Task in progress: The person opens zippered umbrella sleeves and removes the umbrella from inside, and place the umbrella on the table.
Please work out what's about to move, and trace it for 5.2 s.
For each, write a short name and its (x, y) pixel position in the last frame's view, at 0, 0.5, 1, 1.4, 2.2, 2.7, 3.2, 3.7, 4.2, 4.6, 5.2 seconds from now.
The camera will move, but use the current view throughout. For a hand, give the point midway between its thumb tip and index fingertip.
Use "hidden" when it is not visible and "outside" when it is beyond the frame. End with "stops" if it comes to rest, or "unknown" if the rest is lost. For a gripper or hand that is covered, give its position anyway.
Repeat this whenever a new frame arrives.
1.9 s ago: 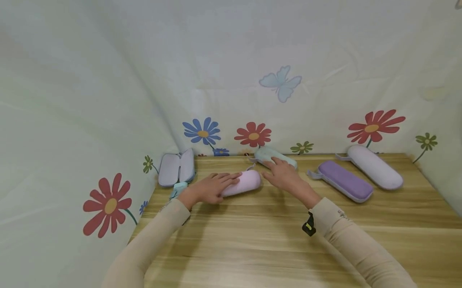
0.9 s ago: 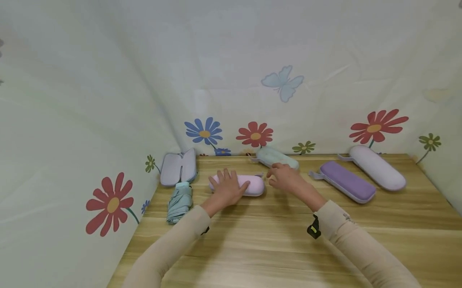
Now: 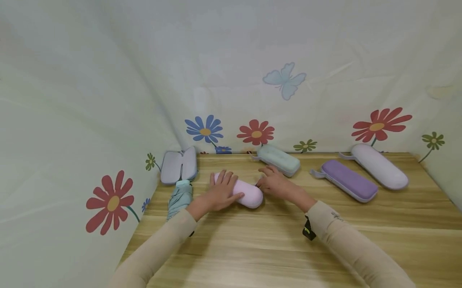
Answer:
pink zippered umbrella case: (239, 190) (238, 191) (238, 191) (239, 192) (238, 189) (237, 181) (237, 181) (241, 180) (246, 178) (247, 182) (247, 183)
left hand: (236, 183) (236, 184) (235, 185) (234, 188) (238, 180) (237, 174) (228, 185) (226, 186) (241, 190) (246, 187) (246, 167)
right hand: (254, 185) (253, 186) (253, 187) (253, 187) (262, 186) (260, 183) (257, 177) (258, 175) (252, 183) stops

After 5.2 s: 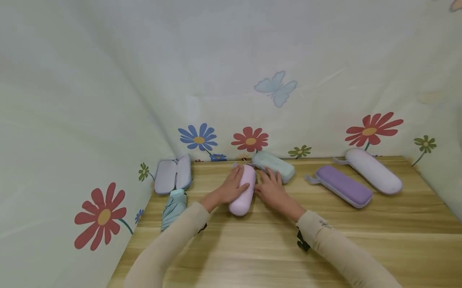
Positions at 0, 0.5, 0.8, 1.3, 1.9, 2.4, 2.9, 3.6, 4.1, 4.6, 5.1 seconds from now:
left hand: (241, 173) (236, 174) (242, 175) (235, 184) (237, 182) (237, 183) (229, 190) (239, 196) (233, 194) (231, 191) (235, 181)
right hand: (249, 189) (251, 197) (252, 197) (250, 190) (264, 190) (265, 188) (263, 185) (250, 193) (242, 196) (253, 185) (265, 180)

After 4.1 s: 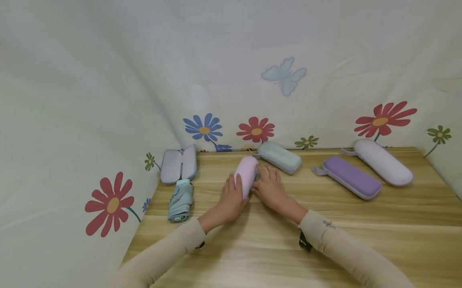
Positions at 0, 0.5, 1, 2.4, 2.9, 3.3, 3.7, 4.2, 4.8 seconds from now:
pink zippered umbrella case: (245, 179) (245, 179) (244, 181) (255, 184) (252, 183) (258, 181) (263, 181) (262, 181) (255, 182)
left hand: (239, 186) (236, 183) (240, 172) (256, 185) (257, 184) (260, 178) (258, 174) (269, 177) (240, 170)
right hand: (247, 188) (258, 177) (271, 171) (271, 171) unknown

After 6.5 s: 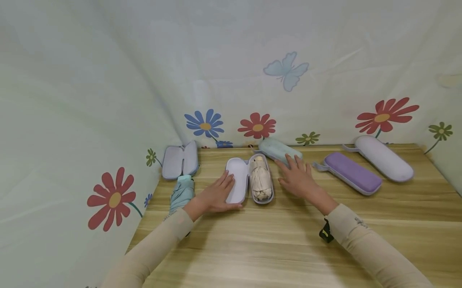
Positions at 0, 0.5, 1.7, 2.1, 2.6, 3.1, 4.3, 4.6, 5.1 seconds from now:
pink zippered umbrella case: (249, 180) (249, 180) (245, 177) (244, 177) (234, 169) (232, 165) (235, 163) (233, 162) (222, 157)
beige folded umbrella: (261, 179) (261, 179) (259, 175) (259, 172) (271, 179) (264, 207) (260, 206) (247, 204) (217, 199)
left hand: (233, 191) (234, 190) (232, 189) (230, 189) (228, 183) (226, 178) (248, 182) (243, 182) (223, 179)
right hand: (272, 168) (261, 165) (250, 167) (252, 161) (263, 168) (254, 194) (276, 162) stops

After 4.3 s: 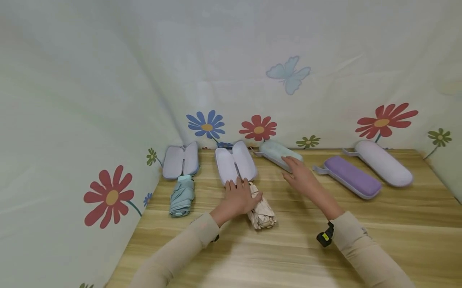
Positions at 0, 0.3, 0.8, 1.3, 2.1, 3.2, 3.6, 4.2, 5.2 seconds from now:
pink zippered umbrella case: (236, 164) (234, 163) (223, 158) stops
beige folded umbrella: (260, 207) (247, 205) (217, 199) stops
mint green zippered umbrella case: (281, 155) (281, 155) (281, 155) (281, 155) (281, 154) (285, 163) (289, 171) stops
left hand: (248, 184) (243, 183) (223, 180) (235, 170) (292, 154) (284, 160) (283, 167) (286, 173) unknown
right hand: (276, 164) (279, 163) (278, 164) (283, 161) (309, 162) (310, 165) (306, 171) (304, 177) (303, 178)

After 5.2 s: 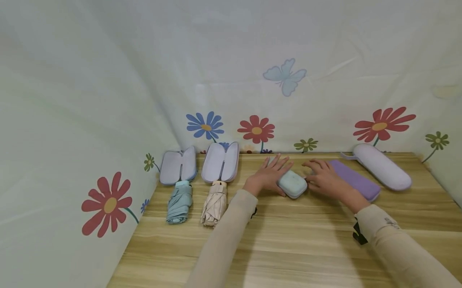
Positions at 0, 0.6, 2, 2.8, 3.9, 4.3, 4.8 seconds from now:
right hand: (301, 182) (300, 181) (301, 180) (303, 178) (305, 179) (303, 169) (300, 170)

